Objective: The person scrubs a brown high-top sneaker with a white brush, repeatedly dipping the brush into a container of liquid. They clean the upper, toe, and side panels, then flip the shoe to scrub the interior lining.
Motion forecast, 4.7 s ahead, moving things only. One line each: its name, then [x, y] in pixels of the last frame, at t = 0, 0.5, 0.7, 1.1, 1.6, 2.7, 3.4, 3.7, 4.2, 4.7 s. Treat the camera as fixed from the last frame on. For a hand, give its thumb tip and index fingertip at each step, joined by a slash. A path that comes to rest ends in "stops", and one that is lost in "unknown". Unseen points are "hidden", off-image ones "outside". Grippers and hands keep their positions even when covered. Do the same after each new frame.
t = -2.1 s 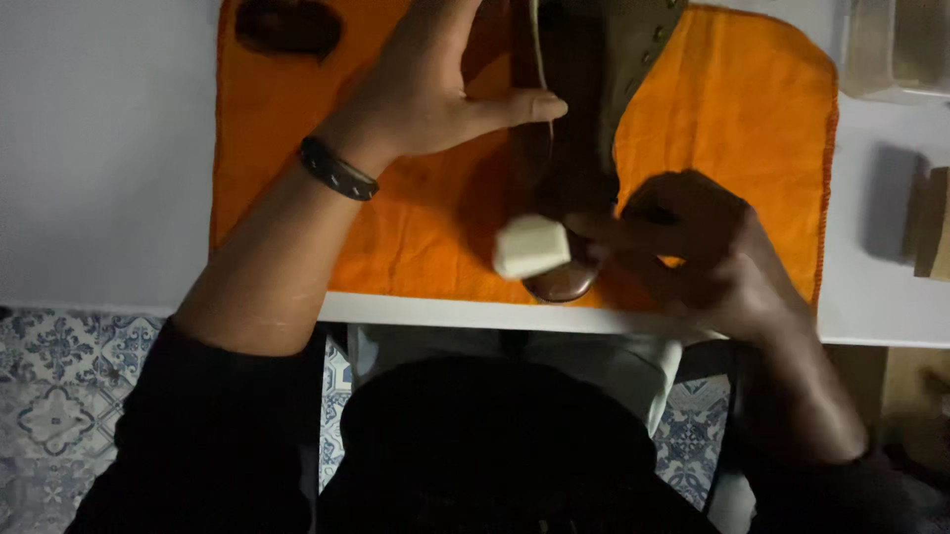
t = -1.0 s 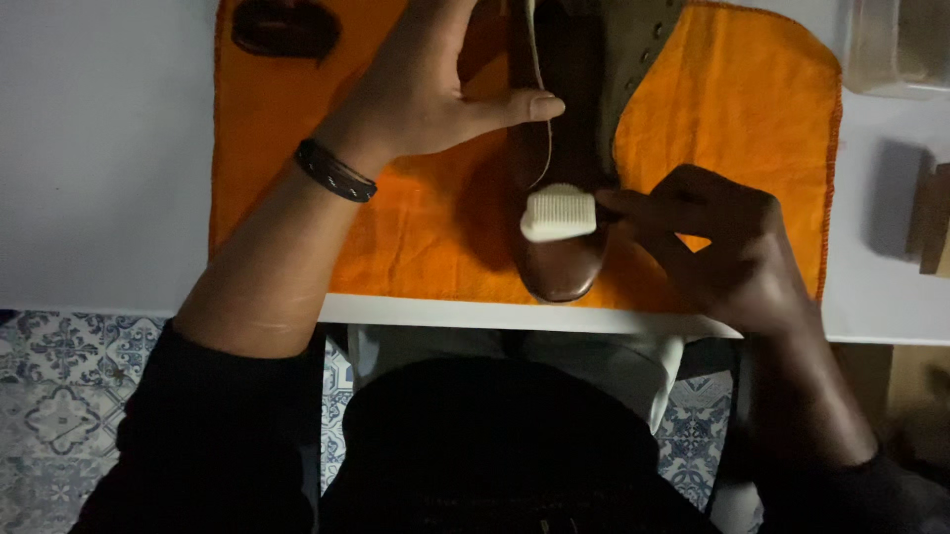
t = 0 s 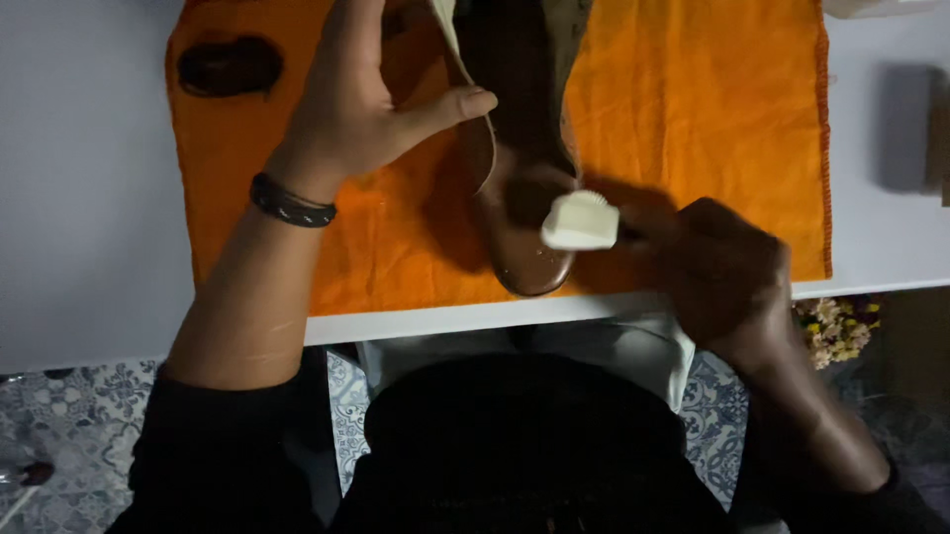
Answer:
white brush with dark handle: [617, 227] [608, 255] [557, 301] [558, 303] [547, 310] [611, 230] [610, 277] [624, 240] [603, 249] [605, 237]
right hand: [646, 256]/[637, 233] [638, 274]/[620, 242] [615, 299]/[575, 290] [586, 289]/[577, 293] [599, 300]/[568, 287] [641, 257]/[645, 224] [630, 280]/[625, 258] [645, 250]/[639, 223] [640, 246]/[624, 239] [647, 237]/[620, 227]

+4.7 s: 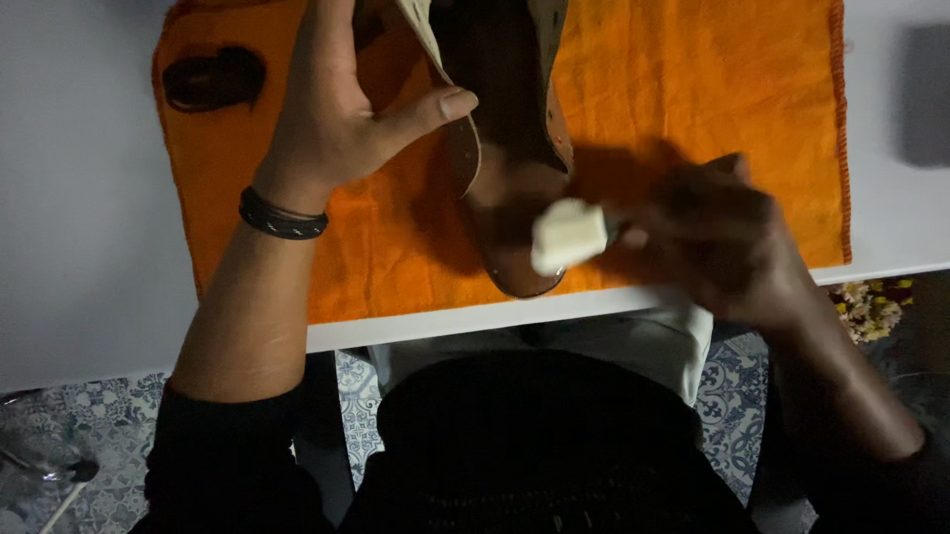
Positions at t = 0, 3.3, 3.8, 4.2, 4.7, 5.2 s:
white brush with dark handle: [606, 227] [563, 286] [579, 262] [587, 273] [611, 241] [615, 251]
right hand: [650, 225]/[621, 216] [577, 258]/[635, 270] [637, 263]/[590, 237] [622, 263]/[589, 240] [625, 252]/[603, 229] [641, 267]/[613, 234]

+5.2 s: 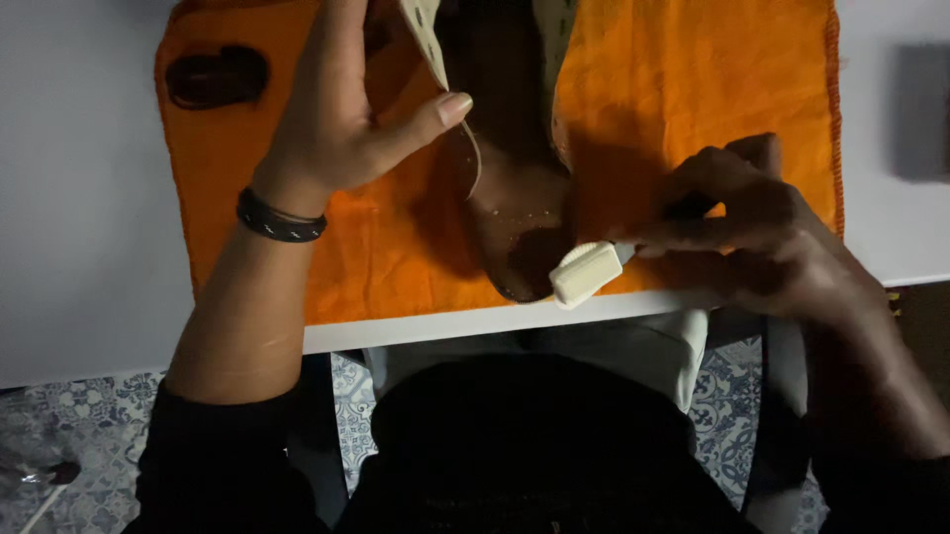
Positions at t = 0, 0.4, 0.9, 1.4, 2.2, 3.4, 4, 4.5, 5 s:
brown high-top sneaker: [508, 119] [511, 121] [508, 117] [509, 117] [509, 113] [536, 96] [517, 84] [518, 100] [520, 104]
white brush with dark handle: [619, 257] [615, 268] [592, 290] [585, 299] [615, 228] [649, 205] [596, 235] [617, 203] [588, 229]
left hand: [463, 94]/outside [465, 96]/outside [460, 95]/outside [462, 95]/outside [459, 92]/outside [536, 10]/[499, 5] [527, 63]/[517, 53] [512, 68]/[490, 84] [512, 68]/[500, 71]
right hand: [645, 273]/[618, 239] [653, 263]/[616, 250] [611, 283]/[623, 282] [627, 269]/[616, 288] [653, 204]/[621, 208] [668, 180]/[667, 175] [619, 214]/[616, 195] [631, 226]/[620, 211] [603, 251]/[601, 223]

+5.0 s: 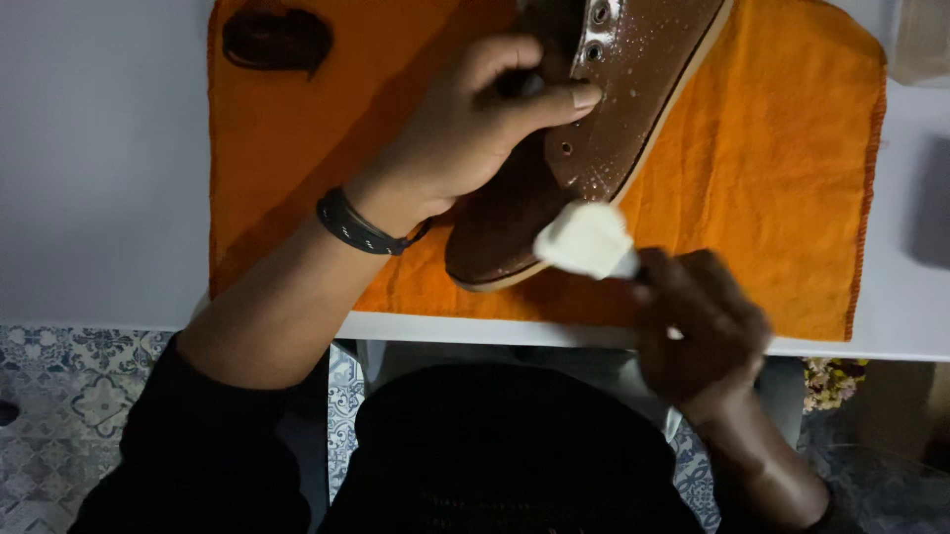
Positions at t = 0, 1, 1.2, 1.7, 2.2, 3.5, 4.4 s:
white brush with dark handle: [625, 261] [628, 265] [569, 295] [590, 283] [655, 236] [559, 280] [571, 285]
right hand: [636, 285]/[638, 258] [648, 289]/[642, 270] [606, 316]/[609, 288] [621, 295]/[619, 289] [668, 265]/[663, 251] [619, 294]/[596, 263] [631, 294]/[628, 295]

